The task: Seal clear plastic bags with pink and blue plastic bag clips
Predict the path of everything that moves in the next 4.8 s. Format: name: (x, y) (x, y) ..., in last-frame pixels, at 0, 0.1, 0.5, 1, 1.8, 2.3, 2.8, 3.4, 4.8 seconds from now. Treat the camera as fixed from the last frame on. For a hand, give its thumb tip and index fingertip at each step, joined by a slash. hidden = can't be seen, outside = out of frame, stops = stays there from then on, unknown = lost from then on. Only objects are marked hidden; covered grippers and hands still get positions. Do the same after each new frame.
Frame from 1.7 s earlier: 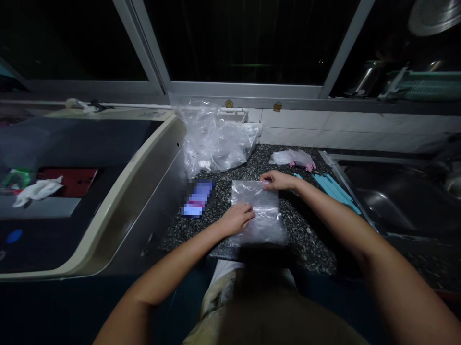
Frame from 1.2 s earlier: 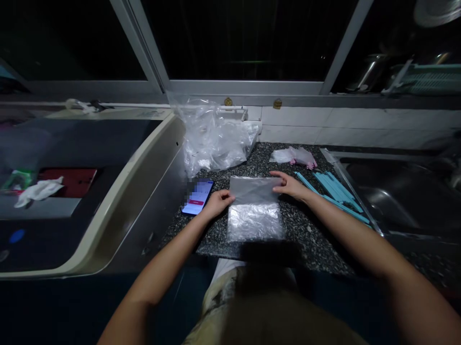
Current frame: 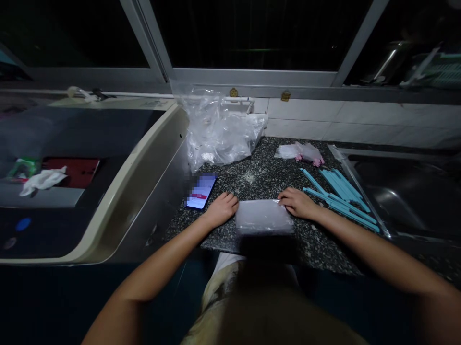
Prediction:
clear plastic bag: (264, 218) (263, 218) (263, 219) (264, 219) (257, 213) (257, 214) (258, 207) (262, 191) (260, 221)
left hand: (237, 206)/(236, 206) (237, 207)/(237, 206) (234, 201)/(237, 200) (240, 201)/(241, 202) (238, 205)/(237, 206) (235, 211)/(237, 194) (239, 213)/(242, 207) (246, 193)/(245, 196) (256, 187)/(253, 195)
right hand: (284, 202)/(277, 206) (283, 200)/(275, 203) (274, 206)/(272, 208) (264, 204)/(263, 200) (263, 215)/(265, 216) (262, 228)/(259, 223) (266, 218)/(262, 215) (271, 193)/(271, 194) (273, 196)/(275, 199)

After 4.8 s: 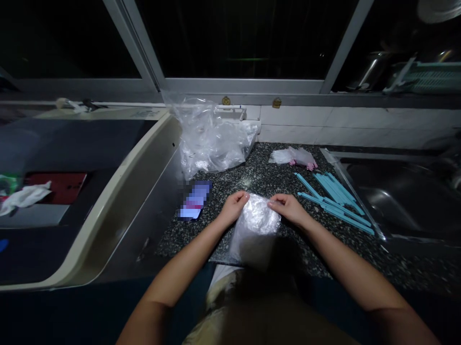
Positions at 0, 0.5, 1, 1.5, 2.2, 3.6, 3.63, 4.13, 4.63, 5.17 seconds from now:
clear plastic bag: (256, 230) (262, 227) (266, 221) (261, 226) (254, 222) (250, 222) (249, 222) (248, 224) (242, 220) (243, 222)
blue plastic bag clip: (308, 186) (308, 186) (308, 186) (308, 186) (308, 186) (257, 195) (256, 195) (254, 197) stops
left hand: (251, 195)/(248, 203) (254, 213)/(252, 220) (246, 221)/(242, 232) (238, 197)/(238, 196) (251, 199)/(250, 203) (248, 196)/(248, 197) (249, 196)/(248, 198) (249, 199)/(249, 201) (239, 189)/(238, 194) (244, 193)/(241, 197)
right hand: (268, 203)/(270, 206) (267, 200)/(268, 201) (267, 188)/(272, 193) (262, 195)/(266, 199) (281, 188)/(282, 191) (270, 196)/(273, 207) (269, 197)/(273, 208) (267, 200)/(270, 210) (276, 190)/(273, 195) (265, 207)/(265, 199)

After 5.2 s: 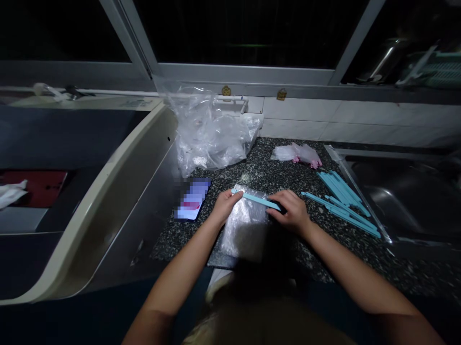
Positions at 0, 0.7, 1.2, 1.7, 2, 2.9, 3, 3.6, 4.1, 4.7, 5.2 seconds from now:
blue plastic bag clip: (256, 199) (257, 200) (256, 201) (255, 201) (254, 200) (255, 194) (255, 192) (253, 187) (260, 187) (268, 189) (275, 187)
left hand: (245, 193)/(242, 197) (240, 190)/(247, 202) (240, 188)/(242, 205) (241, 187)/(242, 205) (240, 187)/(242, 204) (237, 184)/(241, 197) (236, 183)/(241, 196) (231, 180)/(241, 190) (230, 181)/(239, 190) (227, 178)/(234, 190) (224, 179)/(233, 188)
right hand: (268, 208)/(268, 200) (266, 207)/(267, 205) (267, 208)/(266, 205) (268, 207)/(266, 205) (268, 206)/(265, 204) (269, 200)/(265, 198) (268, 198)/(265, 196) (266, 192)/(263, 188) (271, 189)/(270, 185) (279, 185)/(279, 184) (284, 184)/(283, 181)

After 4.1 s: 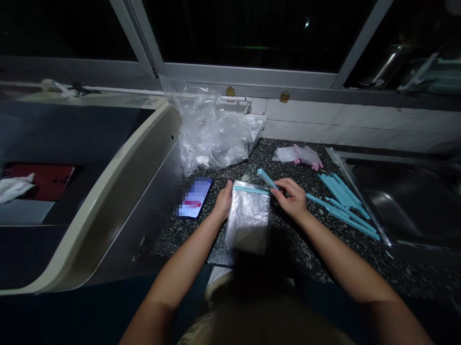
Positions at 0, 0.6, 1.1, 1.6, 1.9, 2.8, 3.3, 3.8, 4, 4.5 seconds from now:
blue plastic bag clip: (262, 187) (269, 188) (276, 187) (279, 185) (278, 187) (284, 185) (279, 193) stops
left hand: (232, 180)/(241, 190) (229, 177)/(236, 189) (226, 178)/(235, 187) (224, 177)/(233, 185) (224, 177)/(234, 185) (241, 192)/(240, 188) stops
right hand: (273, 189)/(271, 185) (281, 186)/(281, 184) (285, 184)/(284, 181) (289, 184)/(287, 183) (287, 187)/(287, 184) (280, 187)/(283, 185) (275, 194)/(277, 191) (275, 194)/(277, 192) (274, 197)/(274, 194) (274, 197)/(273, 192)

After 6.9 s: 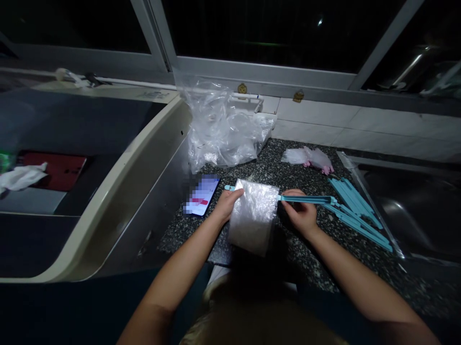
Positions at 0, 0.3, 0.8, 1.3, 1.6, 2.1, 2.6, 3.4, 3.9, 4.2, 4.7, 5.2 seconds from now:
clear plastic bag: (253, 217) (254, 218) (253, 218) (253, 219) (253, 218) (251, 218) (250, 218) (246, 235) (245, 235) (245, 235) (245, 235) (258, 220)
blue plastic bag clip: (283, 198) (282, 198) (278, 193) (257, 194) (256, 192) (254, 192) (254, 192) (256, 202) (256, 201) (256, 201) (255, 201) (269, 190)
left hand: (246, 190)/(244, 197) (248, 190)/(244, 200) (248, 191)/(244, 200) (248, 192)/(244, 198) (249, 193)/(246, 199) (249, 193)/(244, 200) (247, 192)/(243, 198) (252, 197)/(249, 204) (252, 196)/(249, 201) (253, 197)/(249, 201) (253, 196)/(248, 201) (258, 207)/(254, 214)
right hand: (283, 200)/(283, 198) (284, 201)/(282, 198) (283, 202)/(281, 197) (279, 202)/(277, 199) (279, 202)/(276, 198) (277, 202)/(274, 198) (276, 202)/(272, 198) (265, 210)/(265, 208) (262, 212)/(265, 214) (262, 212)/(266, 214) (262, 211)/(265, 214) (276, 200)/(276, 200)

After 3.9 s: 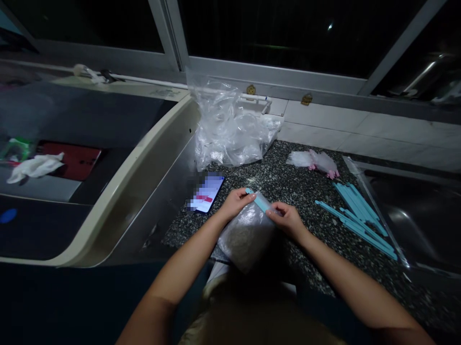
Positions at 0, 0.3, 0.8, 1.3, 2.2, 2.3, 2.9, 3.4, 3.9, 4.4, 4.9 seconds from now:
clear plastic bag: (248, 234) (248, 234) (248, 234) (261, 220) (260, 226) (258, 214) (255, 209) (257, 231) (269, 205) (303, 164) (312, 153)
blue plastic bag clip: (260, 201) (260, 201) (260, 201) (274, 191) (262, 196) (258, 188) (252, 183) (263, 201) (283, 183) (327, 151) (331, 151)
left hand: (258, 196)/(253, 200) (258, 196)/(253, 201) (259, 196)/(253, 201) (262, 207)/(258, 213) (259, 195)/(253, 197) (250, 186)/(246, 189) (245, 182)/(241, 183) (262, 201)/(255, 202) (264, 205)/(257, 206) (287, 176)/(281, 178) (293, 153)/(294, 148)
right hand: (266, 212)/(268, 214) (266, 212)/(269, 215) (266, 211)/(269, 214) (280, 200)/(280, 201) (273, 203)/(272, 198) (270, 206)/(271, 205) (265, 217)/(276, 222) (273, 209)/(274, 205) (290, 194)/(290, 193) (328, 166)/(328, 165) (332, 160)/(334, 153)

